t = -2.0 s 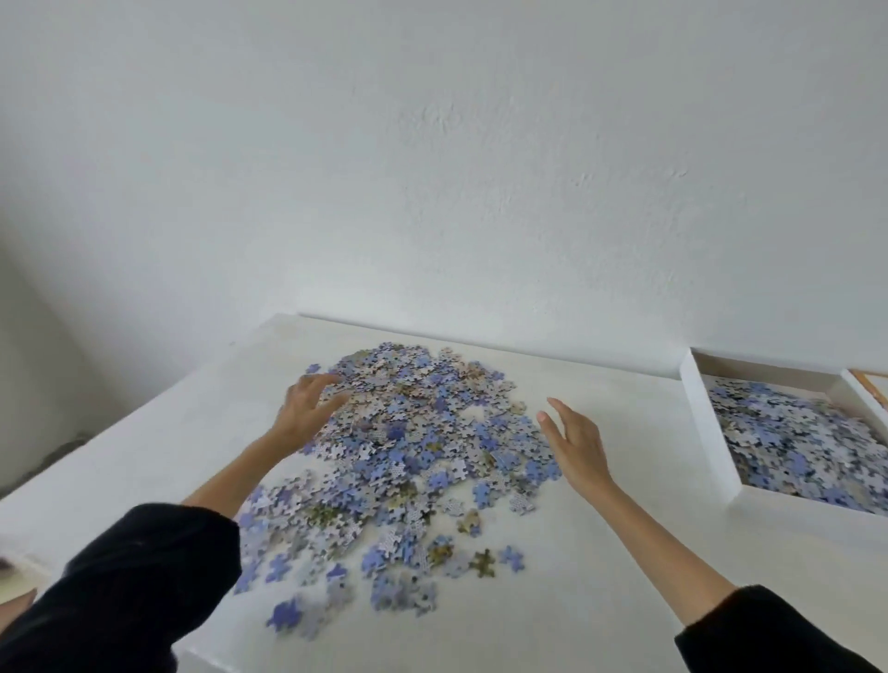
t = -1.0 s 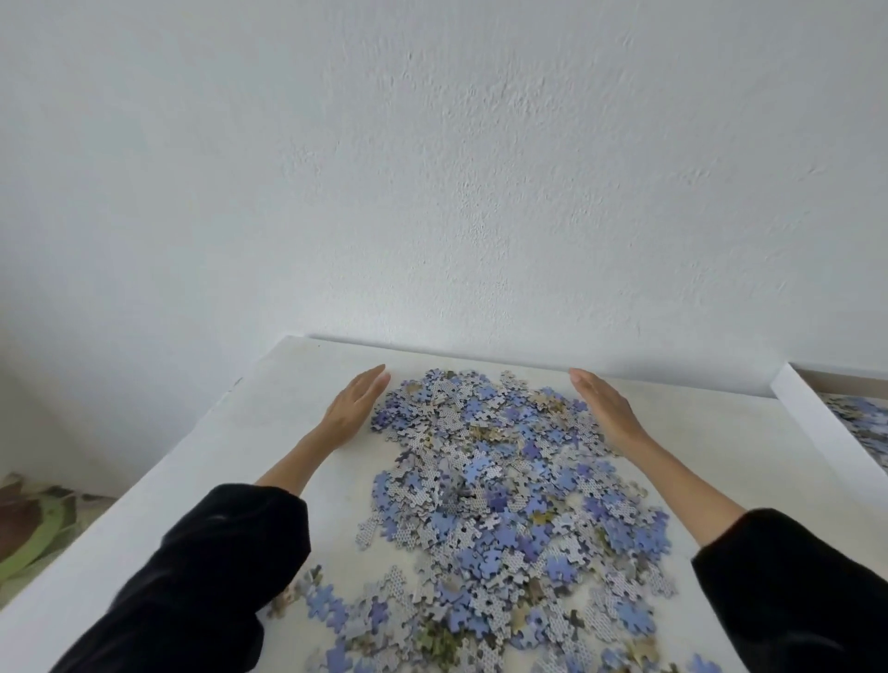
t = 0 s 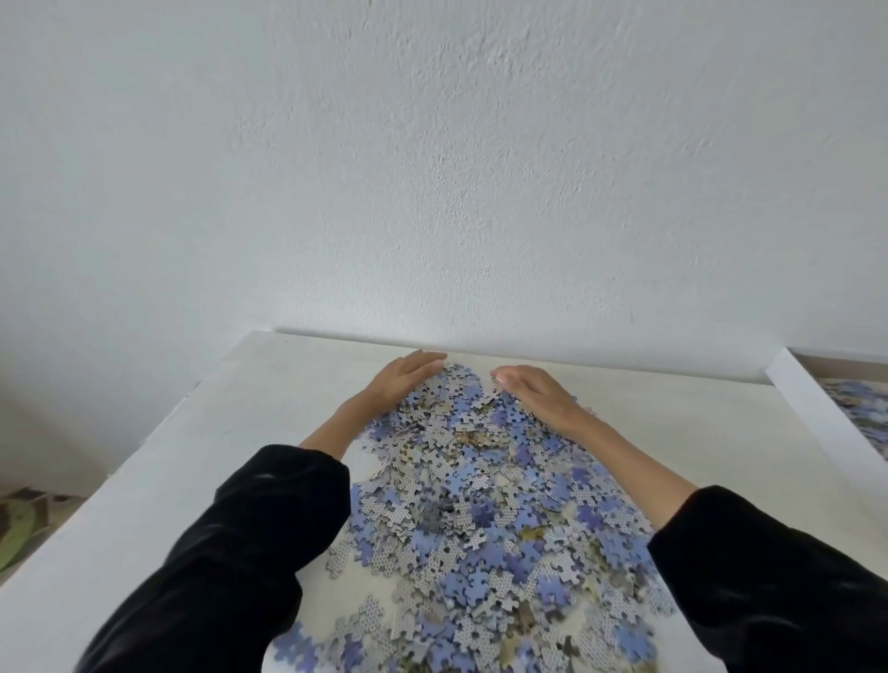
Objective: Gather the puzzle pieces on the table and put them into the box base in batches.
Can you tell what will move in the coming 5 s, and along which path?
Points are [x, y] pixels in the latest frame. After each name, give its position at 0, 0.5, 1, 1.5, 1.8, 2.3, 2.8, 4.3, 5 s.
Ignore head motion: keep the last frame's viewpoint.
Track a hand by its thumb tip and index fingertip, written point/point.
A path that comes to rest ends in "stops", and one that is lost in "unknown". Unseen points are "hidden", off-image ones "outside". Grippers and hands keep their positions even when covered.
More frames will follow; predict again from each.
pile of puzzle pieces: [483, 506] [487, 525] [480, 548] [481, 541] [474, 538] [469, 564] [433, 452] stops
handful of puzzle pieces: hidden hidden hidden hidden hidden [422, 528] [415, 518] [766, 436] outside
handful of puzzle pieces: hidden hidden hidden hidden hidden [513, 527] [516, 503] outside outside
left hand: [446, 362]/[449, 355] [448, 425]/[452, 381] [388, 562]/[397, 430] [440, 583]/[438, 436] [450, 596]/[457, 442] [446, 577]/[453, 496] [449, 555]/[446, 504] [817, 475]/[813, 447] outside
right hand: [496, 378]/[488, 375] [502, 467]/[489, 401] [604, 596]/[593, 461] [532, 625]/[535, 469] [497, 615]/[484, 464] [500, 564]/[475, 502] [492, 525]/[486, 493] [886, 421]/outside outside

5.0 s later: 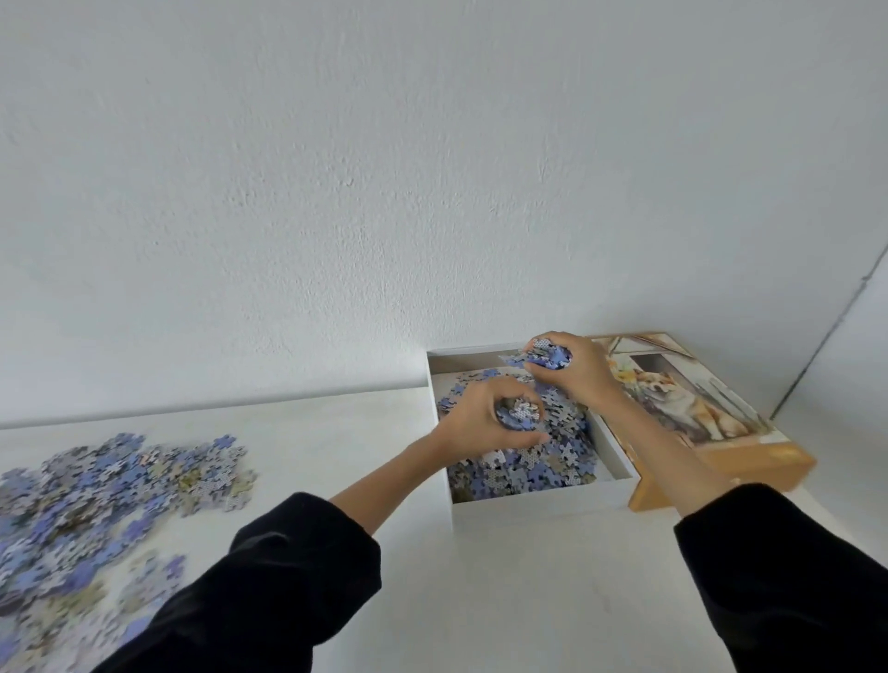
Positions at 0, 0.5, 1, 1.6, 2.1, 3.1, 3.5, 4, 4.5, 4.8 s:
pile of puzzle pieces: [90, 527] [90, 527] [90, 527] [90, 527] [90, 527] outside outside outside outside outside
left hand: [549, 434]/[541, 414] [533, 419]/[528, 419] [529, 409]/[528, 431] [420, 411]/[430, 414] [63, 517]/[108, 492] outside outside outside outside outside
right hand: [521, 366]/[523, 353] [509, 370]/[503, 369] [523, 351]/[509, 364] [465, 360]/[453, 367] [204, 479]/[196, 471] outside/[59, 634] outside/[56, 593] outside/[85, 596] outside outside

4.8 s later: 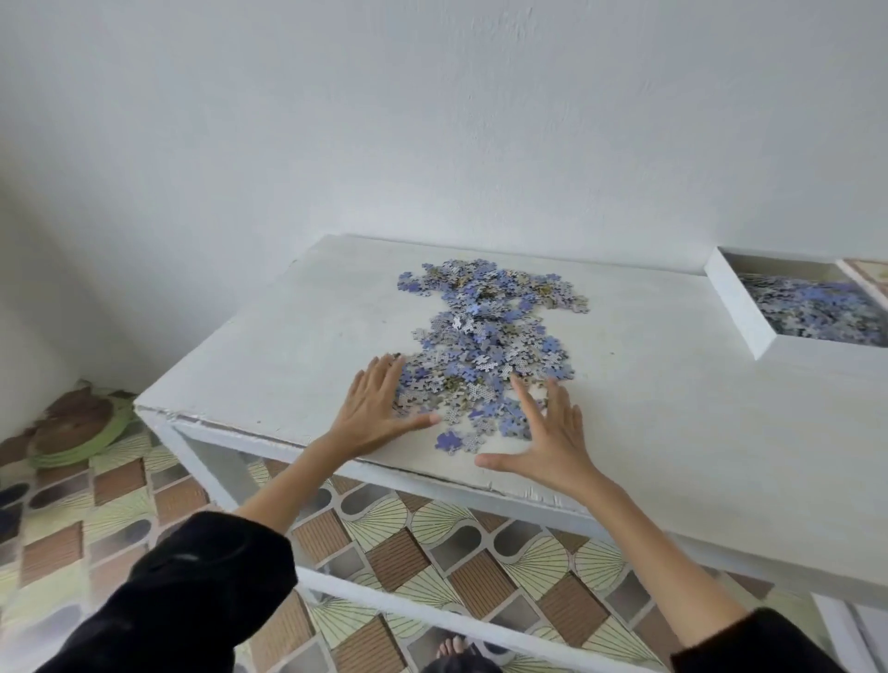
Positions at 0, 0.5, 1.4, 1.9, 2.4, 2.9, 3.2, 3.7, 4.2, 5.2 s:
pile of puzzle pieces: [483, 350] [484, 333] [490, 315] [489, 310] [486, 306] [499, 312] [498, 314] [488, 312] [483, 310] [502, 306]
handful of puzzle pieces: hidden hidden hidden hidden hidden hidden hidden hidden [510, 330] [519, 300]
left hand: [439, 419]/[405, 350] [474, 395]/[436, 338] [482, 378]/[474, 320] [455, 310]/[448, 290] [450, 300]/[440, 290] [467, 371]/[451, 309] [473, 356]/[444, 301] [475, 365]/[462, 288] [477, 359]/[471, 318] [466, 334]/[459, 326]
right hand: [476, 460]/[517, 370] [458, 426]/[506, 350] [502, 391]/[515, 331] [477, 396]/[486, 325] [488, 352]/[503, 298] [528, 378]/[538, 313] [536, 359]/[549, 299] [519, 359]/[506, 289] [503, 351]/[485, 320] [507, 307]/[505, 293]

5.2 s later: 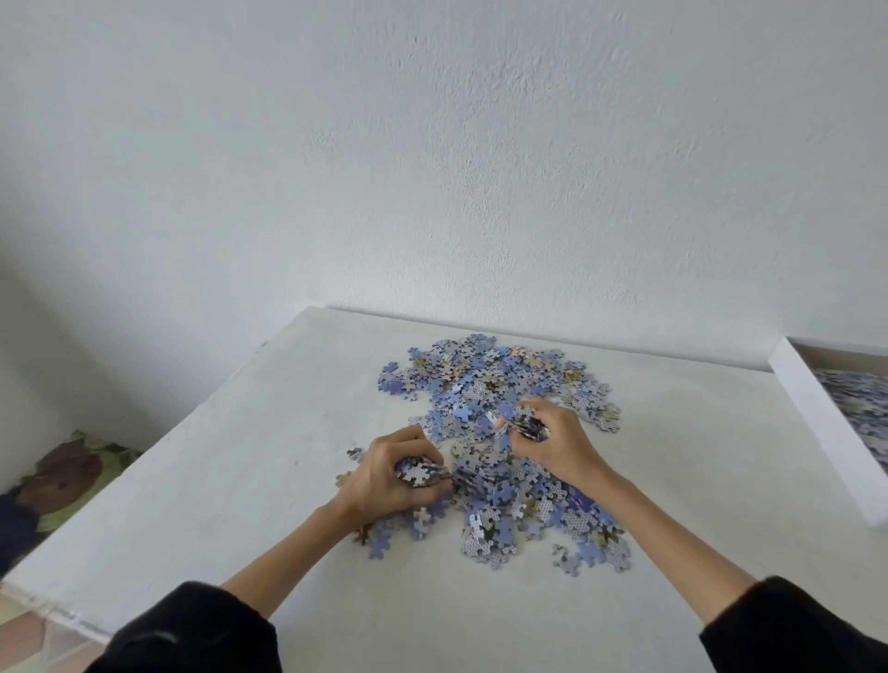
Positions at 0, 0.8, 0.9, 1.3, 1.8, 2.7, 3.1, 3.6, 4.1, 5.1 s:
handful of puzzle pieces: [420, 472] [476, 412] [509, 407] [730, 404] outside hidden hidden hidden hidden hidden
handful of puzzle pieces: [526, 425] [594, 383] [625, 379] [856, 364] outside hidden hidden hidden hidden hidden
left hand: [452, 480]/[443, 466] [512, 423]/[505, 414] [543, 419]/[539, 410] [769, 417]/[781, 403] outside outside outside outside [851, 378]/[856, 370] [394, 340]/[390, 337]
right hand: [510, 436]/[507, 412] [572, 396]/[567, 380] [600, 391]/[592, 380] [820, 376]/[815, 370] outside outside outside outside [844, 345]/[825, 327] [561, 348]/[564, 338]

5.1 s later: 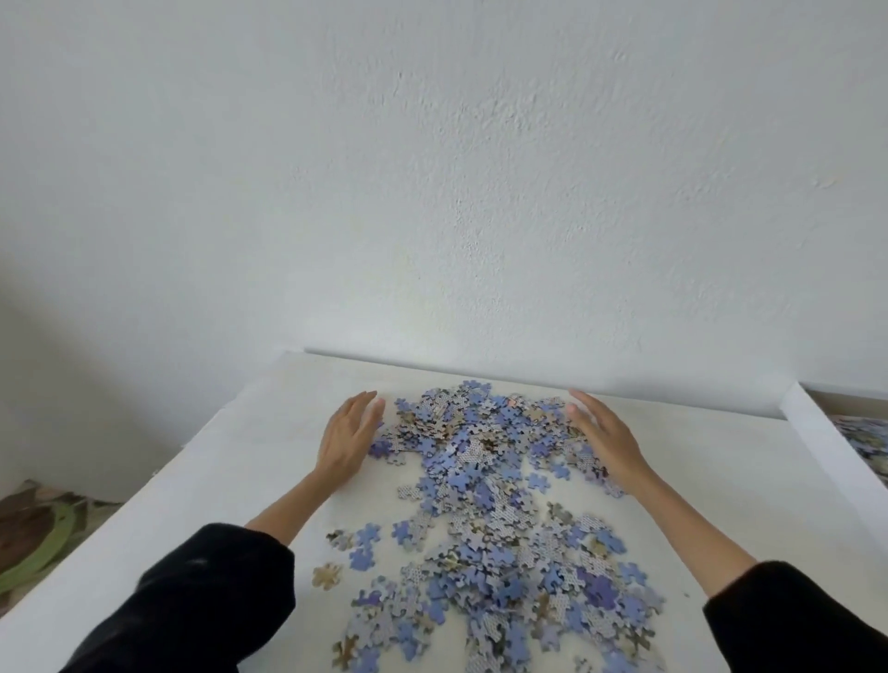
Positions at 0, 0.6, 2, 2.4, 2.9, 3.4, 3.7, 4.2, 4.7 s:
pile of puzzle pieces: [488, 520] [486, 511] [482, 535] [505, 529] stops
handful of puzzle pieces: hidden hidden hidden [425, 469] [423, 450] [489, 456] [608, 456] outside outside
handful of puzzle pieces: hidden hidden hidden [501, 459] [513, 415] [586, 410] [705, 404] outside outside
left hand: [380, 398]/[375, 388] [399, 378]/[416, 383] [445, 506]/[451, 404] [443, 480]/[444, 462] [446, 450]/[453, 434] [515, 455]/[517, 448] [639, 456]/[639, 450] outside outside
right hand: [566, 403]/[566, 387] [521, 385]/[511, 388] [478, 508]/[462, 424] [489, 476]/[482, 453] [489, 427]/[492, 413] [559, 422]/[566, 411] [679, 414]/[688, 405] outside outside

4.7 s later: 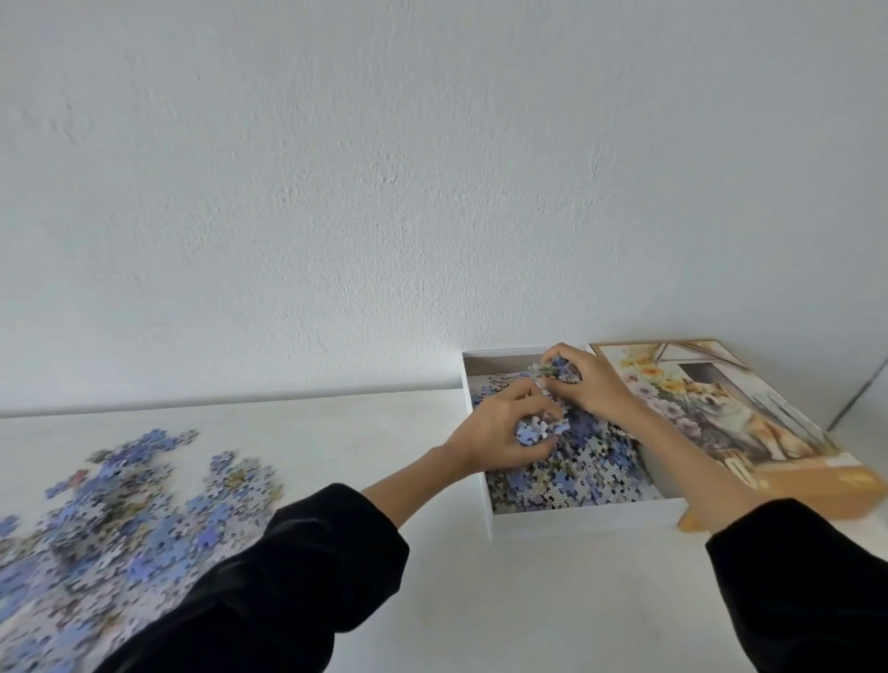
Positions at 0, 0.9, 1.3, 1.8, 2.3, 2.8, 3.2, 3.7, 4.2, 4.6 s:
pile of puzzle pieces: [125, 541] [125, 541] [125, 541] [125, 541] [125, 541] [125, 541] [81, 608] [89, 612] [70, 621] [40, 633]
left hand: [557, 435]/[558, 413] [554, 404]/[521, 366] [544, 405]/[524, 374] [426, 384]/[432, 368] [138, 444]/[154, 422] outside outside/[44, 460] [20, 495]/[77, 466] [10, 532]/[87, 484] outside
right hand: [535, 380]/[539, 370] [573, 380]/[556, 369] [564, 378]/[551, 373] [500, 364]/[485, 354] [229, 422]/[223, 411] [142, 442]/[157, 425] [100, 453]/[121, 436] [138, 469]/[132, 460] [156, 498]/[177, 475] outside/[201, 521]

